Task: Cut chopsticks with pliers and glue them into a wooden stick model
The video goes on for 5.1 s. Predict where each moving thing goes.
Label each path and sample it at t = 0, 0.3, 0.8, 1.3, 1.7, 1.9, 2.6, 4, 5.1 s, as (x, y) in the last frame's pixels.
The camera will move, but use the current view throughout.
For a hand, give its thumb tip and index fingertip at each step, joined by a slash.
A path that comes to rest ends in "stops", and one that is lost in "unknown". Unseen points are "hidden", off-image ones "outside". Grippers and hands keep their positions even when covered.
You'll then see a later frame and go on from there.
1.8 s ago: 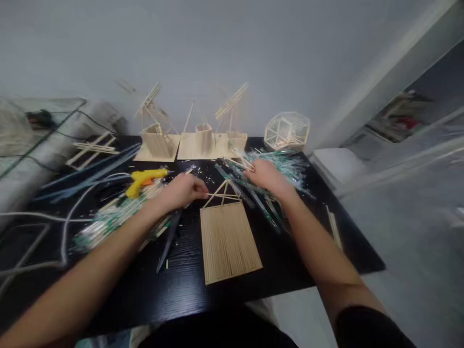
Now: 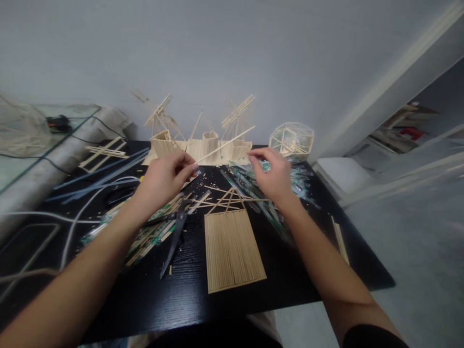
black cutting pliers: (176, 236) (176, 236) (176, 236) (174, 228) (175, 187) (203, 160) (236, 163) stops
bare wooden chopstick: (223, 145) (220, 176) (240, 165) (234, 181) (253, 149) (256, 148) (253, 156) (247, 161) hidden
left hand: (197, 167)/(194, 171) (215, 180)/(210, 182) (189, 235)/(169, 213) (162, 246)/(157, 225) (162, 204)/(155, 194) (189, 176)/(178, 163) (215, 181)/(212, 172) (225, 174)/(209, 187) (226, 176)/(206, 182)
right hand: (253, 157)/(246, 156) (235, 177)/(224, 172) (240, 170)/(234, 171) (228, 187)/(232, 195) (255, 157)/(234, 153) (259, 157)/(241, 145) (254, 161)/(247, 168) (247, 162)/(240, 170) (249, 161)/(247, 179)

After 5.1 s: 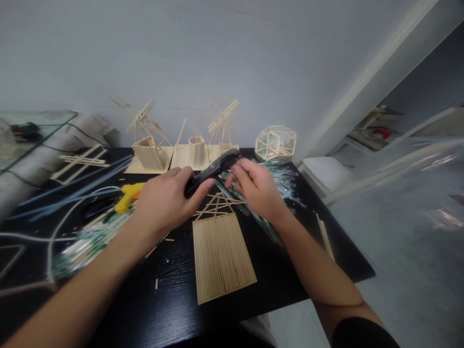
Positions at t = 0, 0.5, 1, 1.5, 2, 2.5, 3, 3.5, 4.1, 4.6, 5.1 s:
black cutting pliers: (210, 172) (211, 171) (211, 172) (211, 172) (211, 172) (212, 171) (212, 171) (202, 163) (165, 140) (109, 121) (61, 108)
bare wooden chopstick: hidden hidden hidden hidden hidden hidden hidden (228, 170) (222, 160) (195, 151) (158, 162)
left hand: (211, 182)/(191, 189) (211, 181)/(191, 186) (211, 182)/(192, 188) (210, 183)/(191, 189) (211, 183)/(192, 188) (211, 183)/(194, 186) (212, 183)/(195, 187) (204, 170)/(191, 192) (186, 164)/(176, 180) (168, 150)/(155, 147) (138, 138)/(123, 144)
right hand: (232, 166)/(231, 183) (235, 164)/(232, 183) (232, 164)/(231, 183) (230, 166)/(230, 183) (231, 168)/(231, 184) (232, 166)/(230, 184) (231, 166)/(230, 184) (231, 166)/(222, 161) (259, 142)/(263, 150) (239, 156)/(244, 159) (234, 172)/(237, 165)

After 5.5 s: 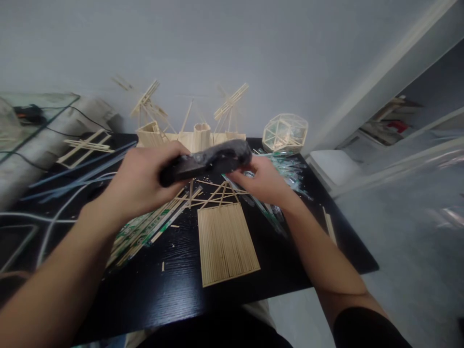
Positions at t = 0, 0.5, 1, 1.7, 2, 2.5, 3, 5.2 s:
black cutting pliers: (201, 162) (214, 176) (222, 184) (236, 192) (239, 194) (240, 196) (199, 161) hidden
bare wooden chopstick: (191, 191) (204, 199) (206, 202) hidden hidden hidden (218, 195) (215, 196)
left hand: (188, 174)/(187, 167) (202, 185)/(202, 179) (203, 188)/(210, 184) (214, 194)/(220, 191) (209, 195)/(219, 191) (209, 197)/(218, 191) (200, 177)/(191, 183) unknown
right hand: (226, 173)/(225, 171) (216, 196)/(215, 189) (214, 196)/(217, 192) (216, 195)/(214, 177) (243, 195)/(250, 191) (212, 204)/(211, 204) (210, 202)/(214, 211) (209, 200)/(210, 205)

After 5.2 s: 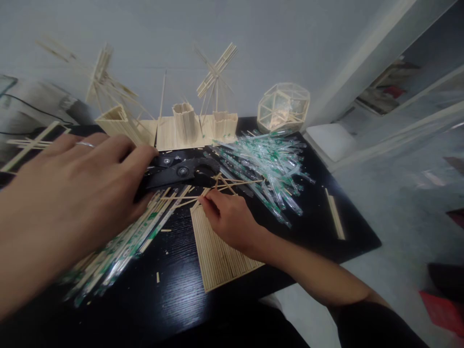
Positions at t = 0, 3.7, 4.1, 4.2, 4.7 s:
black cutting pliers: hidden hidden (174, 175) (174, 173) (154, 191)
bare wooden chopstick: (207, 193) (211, 183) (210, 185) (210, 184) (199, 198)
right hand: (200, 199)/(203, 204) (201, 200)/(200, 202) (201, 201)/(201, 203) (201, 201)/(201, 203) (214, 210)/(220, 205)

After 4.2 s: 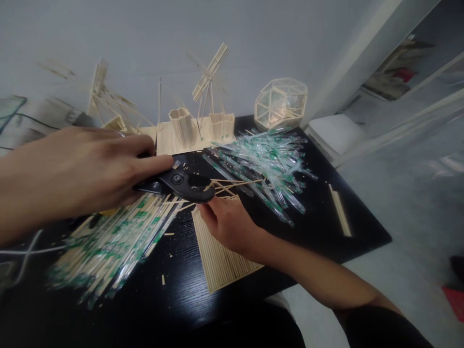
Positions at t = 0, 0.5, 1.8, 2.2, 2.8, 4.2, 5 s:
black cutting pliers: (171, 180) (151, 199) (167, 226) (174, 264) (188, 313) (191, 235) (160, 199)
bare wooden chopstick: (208, 188) (192, 205) (214, 229) (198, 239) (230, 280) (248, 182) (205, 240)
left hand: (152, 187)/(161, 162) (130, 205)/(149, 182) (173, 246)/(172, 220) (174, 305)/(185, 254) outside (188, 243)/(172, 253) (191, 222)/(188, 226)
right hand: (200, 205)/(201, 207) (206, 217)/(213, 211) (162, 285)/(186, 208) (187, 286)/(194, 242) outside/(200, 289) (243, 198)/(240, 196) (223, 263)/(222, 274)

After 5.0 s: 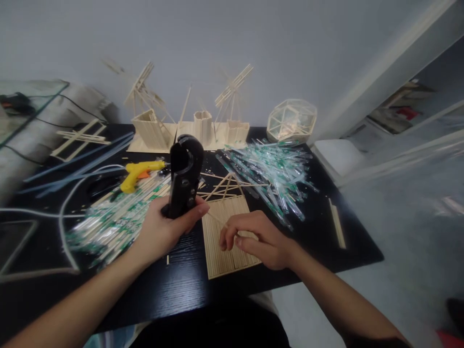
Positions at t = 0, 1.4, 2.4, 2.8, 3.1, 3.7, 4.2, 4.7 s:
black cutting pliers: (184, 181) (203, 211) (204, 211) (205, 212) stops
bare wooden chopstick: (219, 221) (225, 202) (223, 204) stops
left hand: (208, 204)/(202, 209) (195, 220)/(192, 210) (190, 222)/(189, 220) (190, 223)/(192, 218) (191, 224)/(194, 215) (187, 225)/(191, 219) (189, 226)/(194, 217) (186, 225)/(190, 221)
right hand: (234, 241)/(231, 252) (223, 206)/(224, 213) (223, 205)/(226, 216) (223, 207)/(228, 217) (225, 208)/(228, 220) stops

